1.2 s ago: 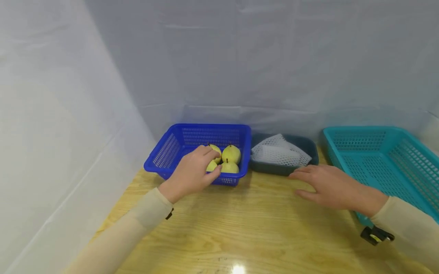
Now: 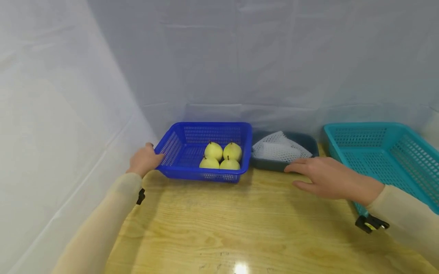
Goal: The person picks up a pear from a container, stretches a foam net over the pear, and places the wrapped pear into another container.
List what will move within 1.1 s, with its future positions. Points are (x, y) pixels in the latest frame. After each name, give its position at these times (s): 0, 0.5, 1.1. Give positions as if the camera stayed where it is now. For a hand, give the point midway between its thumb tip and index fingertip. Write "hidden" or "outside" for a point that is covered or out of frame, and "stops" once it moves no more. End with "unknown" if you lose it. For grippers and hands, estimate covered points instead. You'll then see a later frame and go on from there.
right hand: (282, 178) (267, 171) (230, 156)

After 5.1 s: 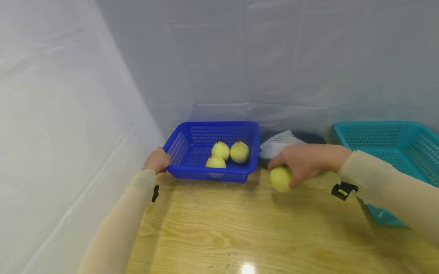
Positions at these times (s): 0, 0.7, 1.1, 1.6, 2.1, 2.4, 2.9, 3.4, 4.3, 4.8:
yellow pear: (281, 179) (284, 194) stops
white foam net sleeve: (282, 150) (282, 150) (282, 150) (282, 150) (282, 150) (284, 152) (288, 145) (291, 147) (292, 192) (289, 196)
left hand: (162, 157) (163, 157) (164, 157) (177, 142) (219, 153) (232, 165) (241, 172) (251, 170) (272, 174) (270, 179)
right hand: (273, 178) (274, 191) (272, 188) (282, 170) (288, 150) (290, 150) (294, 142) (291, 143) (281, 169) (278, 163)

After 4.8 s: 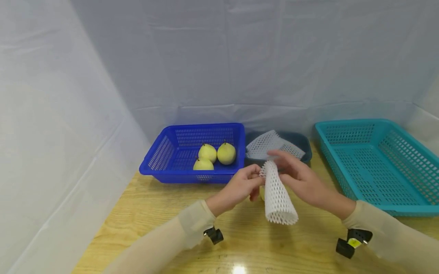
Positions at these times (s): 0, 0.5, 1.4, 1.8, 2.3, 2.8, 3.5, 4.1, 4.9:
white foam net sleeve: (278, 195) (271, 183) (275, 187) (275, 188) (275, 191) stops
left hand: (258, 179) (252, 174) (255, 178) (252, 180) (252, 184) (251, 182) (250, 186) (251, 180) (265, 192)
right hand: (266, 162) (265, 163) (271, 168) (273, 171) (275, 176) (275, 178) (276, 182) (276, 182) (271, 195)

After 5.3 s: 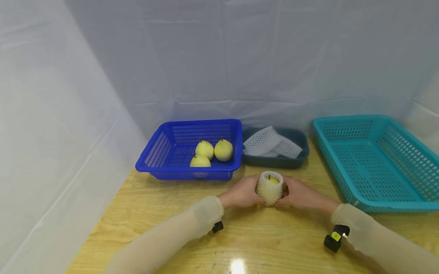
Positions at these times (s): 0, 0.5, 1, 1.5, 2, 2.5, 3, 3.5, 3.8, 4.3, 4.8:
yellow pear: (270, 189) (270, 187) (270, 186) (271, 186) (279, 183) (292, 182) (302, 179) (298, 178) (293, 180) (289, 186) (289, 184)
white foam net sleeve: (270, 189) (270, 187) (270, 185) (271, 185) (279, 183) (292, 182) (302, 179) (298, 178) (293, 180) (289, 187) (289, 185)
left hand: (259, 190) (259, 187) (260, 186) (262, 186) (271, 190) (279, 186) (291, 183) (290, 180) (283, 181) (278, 186) (277, 183)
right hand: (266, 192) (264, 186) (264, 187) (266, 187) (273, 171) (280, 174) (290, 171) (287, 172) stops

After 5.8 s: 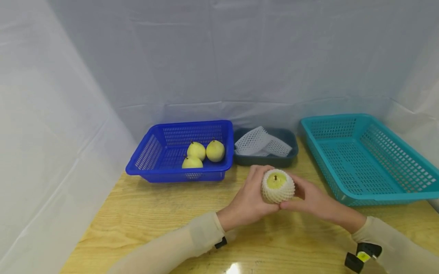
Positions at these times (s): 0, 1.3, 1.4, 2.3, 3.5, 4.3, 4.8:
yellow pear: (278, 186) (280, 175) (281, 176) (274, 181) (273, 182) (274, 180) (280, 179)
white foam net sleeve: (278, 187) (280, 176) (281, 176) (274, 182) (273, 183) (274, 180) (280, 182)
left hand: (271, 185) (268, 176) (269, 177) (264, 181) (265, 180) (269, 175) (273, 175)
right hand: (270, 184) (273, 176) (272, 177) (272, 176) (271, 175) (270, 174) (275, 172)

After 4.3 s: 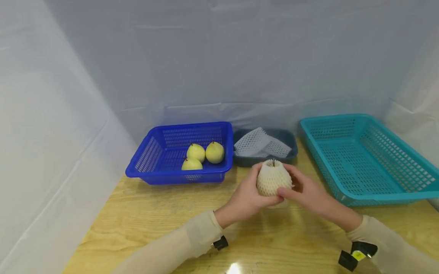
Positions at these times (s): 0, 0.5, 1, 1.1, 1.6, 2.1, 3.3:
yellow pear: (274, 180) (280, 179) (293, 176) (299, 172) (323, 152) (340, 137) (340, 120)
white foam net sleeve: (274, 180) (280, 183) (293, 178) (299, 175) (323, 154) (339, 139) (338, 122)
left hand: (269, 176) (273, 176) (283, 176) (287, 181) (309, 179) (328, 171) (329, 176)
right hand: (270, 175) (274, 173) (285, 168) (290, 164) (312, 142) (326, 128) (326, 121)

